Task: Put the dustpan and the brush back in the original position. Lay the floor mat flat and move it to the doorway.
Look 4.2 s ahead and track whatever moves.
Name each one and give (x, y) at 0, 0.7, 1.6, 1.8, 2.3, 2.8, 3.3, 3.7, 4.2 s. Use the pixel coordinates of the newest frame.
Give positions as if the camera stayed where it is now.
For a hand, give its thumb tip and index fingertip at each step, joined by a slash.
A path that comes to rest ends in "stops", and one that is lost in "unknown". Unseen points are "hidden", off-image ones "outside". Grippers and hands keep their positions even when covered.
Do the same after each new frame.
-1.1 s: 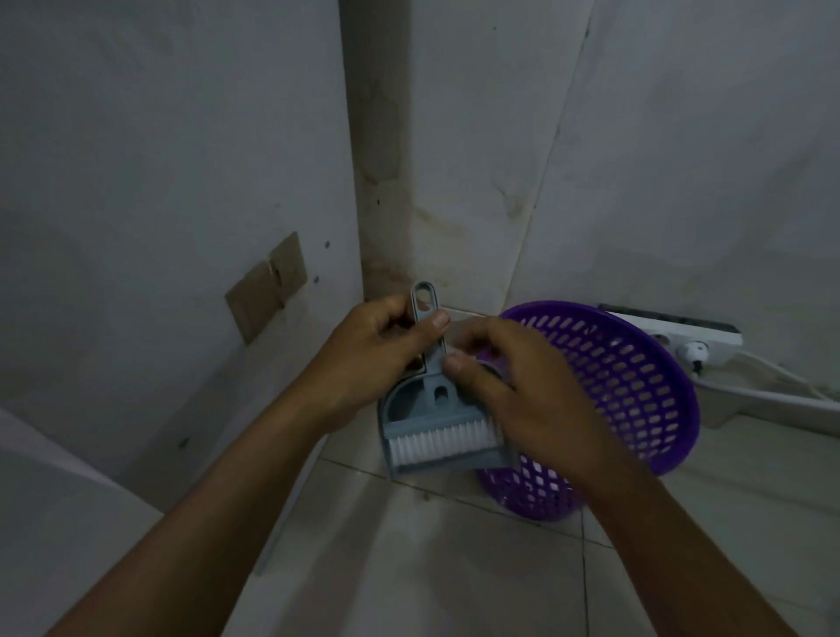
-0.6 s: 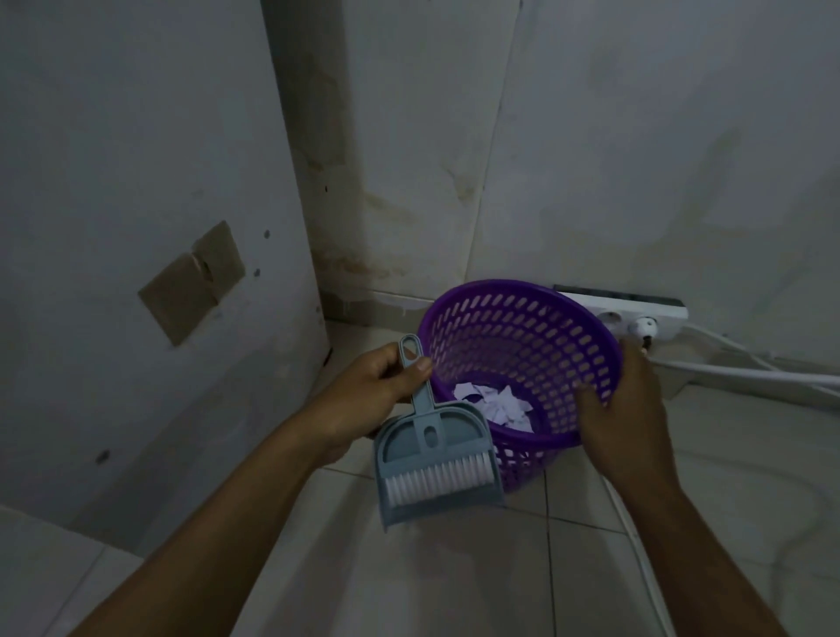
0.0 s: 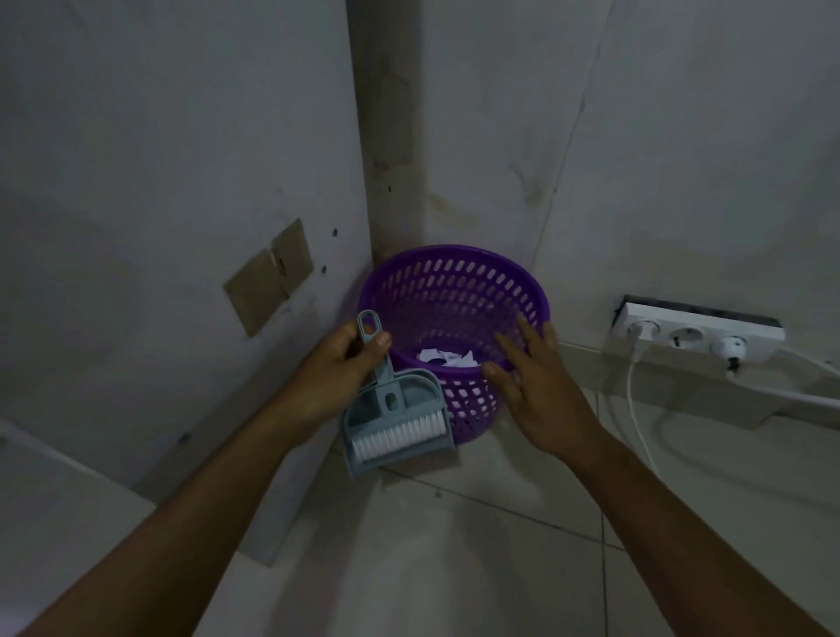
small grey-blue dustpan and brush set: (395, 415) (346, 520) (309, 513) (304, 516) (253, 557) hidden hidden hidden hidden
left hand: (386, 333)/(395, 334) (328, 467)/(328, 471) (303, 511)/(292, 484) (302, 515)/(281, 486) outside unknown
right hand: (488, 364)/(495, 330) (359, 501)/(360, 465) (328, 508)/(339, 456) (323, 513)/(338, 454) outside unknown

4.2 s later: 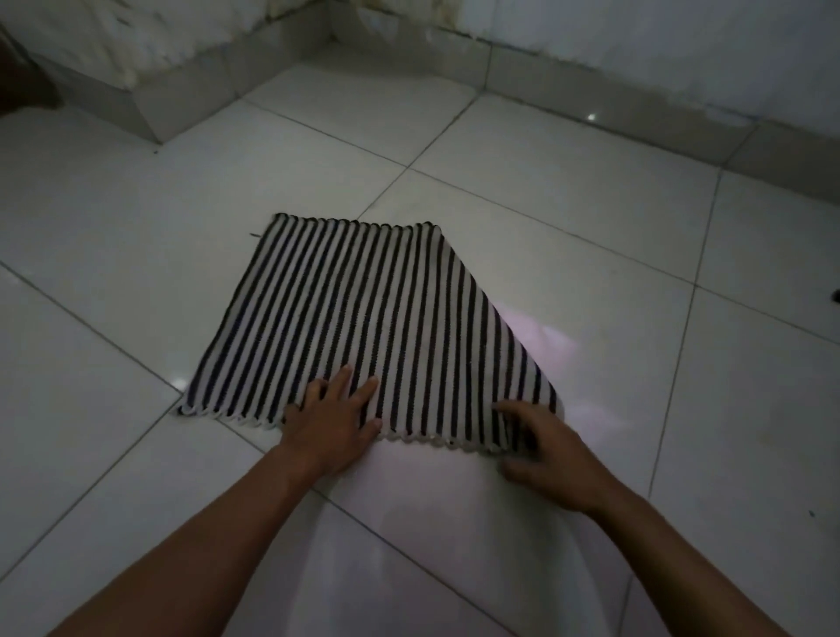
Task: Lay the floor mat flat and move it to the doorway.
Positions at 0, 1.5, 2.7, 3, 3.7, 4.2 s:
black and white striped floor mat: (367, 335) (384, 367) (61, 461) (58, 430) outside outside
left hand: (382, 417)/(372, 373) (463, 384)/(445, 349) outside outside outside outside
right hand: (500, 463)/(493, 415) (505, 327)/(511, 290) (126, 487)/(144, 410) (70, 447)/(139, 386) (32, 272)/(52, 231) outside/(13, 217)

